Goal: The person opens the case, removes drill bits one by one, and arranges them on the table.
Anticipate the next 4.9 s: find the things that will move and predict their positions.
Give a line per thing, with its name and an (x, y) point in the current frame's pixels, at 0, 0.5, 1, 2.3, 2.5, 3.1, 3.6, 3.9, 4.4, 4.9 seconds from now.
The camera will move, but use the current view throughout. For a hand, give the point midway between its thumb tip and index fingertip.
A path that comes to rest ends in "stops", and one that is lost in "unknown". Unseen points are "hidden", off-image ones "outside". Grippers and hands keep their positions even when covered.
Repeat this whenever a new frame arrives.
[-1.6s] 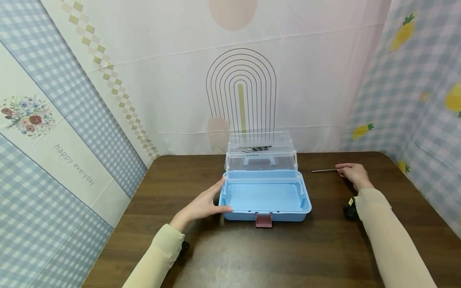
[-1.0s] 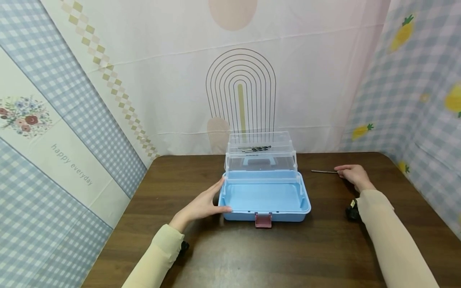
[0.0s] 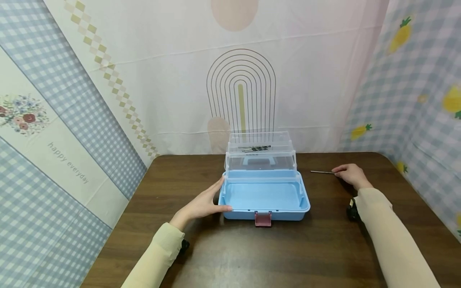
right hand: (336, 172) (336, 172) (335, 170) (325, 148) (317, 146) (298, 137) (286, 135) (281, 137) (274, 141) (270, 144)

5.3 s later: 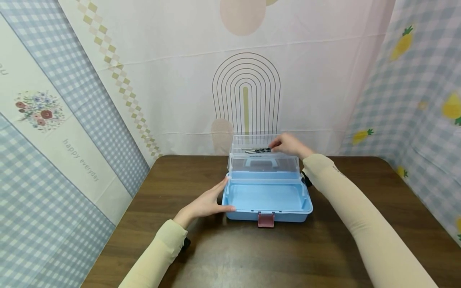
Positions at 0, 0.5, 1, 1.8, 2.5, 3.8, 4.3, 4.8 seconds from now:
short black and silver drill bit: (263, 150) (263, 150) (262, 147) (262, 147) (263, 147) (269, 138) (278, 134) (290, 133)
right hand: (272, 149) (271, 149) (270, 148) (271, 148) (272, 147) (280, 136) (288, 134) (300, 132)

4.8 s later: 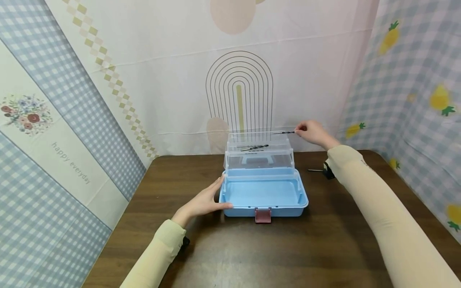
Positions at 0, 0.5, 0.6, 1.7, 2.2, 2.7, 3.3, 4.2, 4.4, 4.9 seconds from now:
short black and silver drill bit: (285, 133) (297, 133) (300, 132) (320, 138) (323, 144) (323, 157) (321, 171) (323, 177) stops
right hand: (296, 132) (309, 133) (313, 133) (334, 137) (335, 144) (336, 155) (333, 169) (336, 176) stops

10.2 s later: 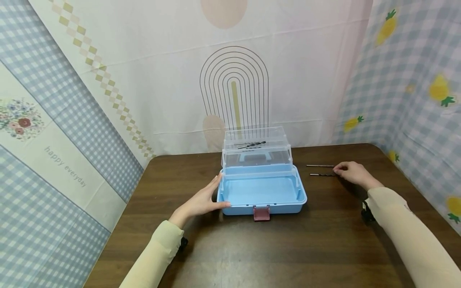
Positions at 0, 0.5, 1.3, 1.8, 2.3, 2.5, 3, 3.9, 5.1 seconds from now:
right hand: (335, 171) (335, 164) (329, 149) (315, 140) (298, 131) (289, 130) (275, 128) (265, 138) (265, 143)

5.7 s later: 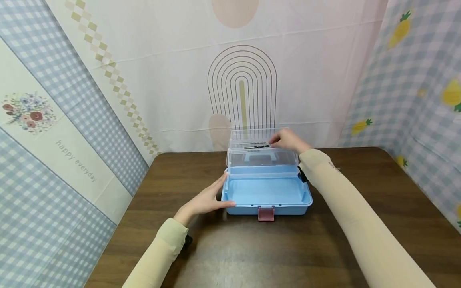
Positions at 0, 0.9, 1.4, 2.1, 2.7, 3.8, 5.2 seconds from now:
long black and silver drill bit: (258, 147) (258, 152) (260, 147) (270, 146) (285, 145) (306, 149) (327, 174)
right hand: (271, 145) (272, 150) (274, 146) (286, 144) (302, 144) (323, 148) (344, 173)

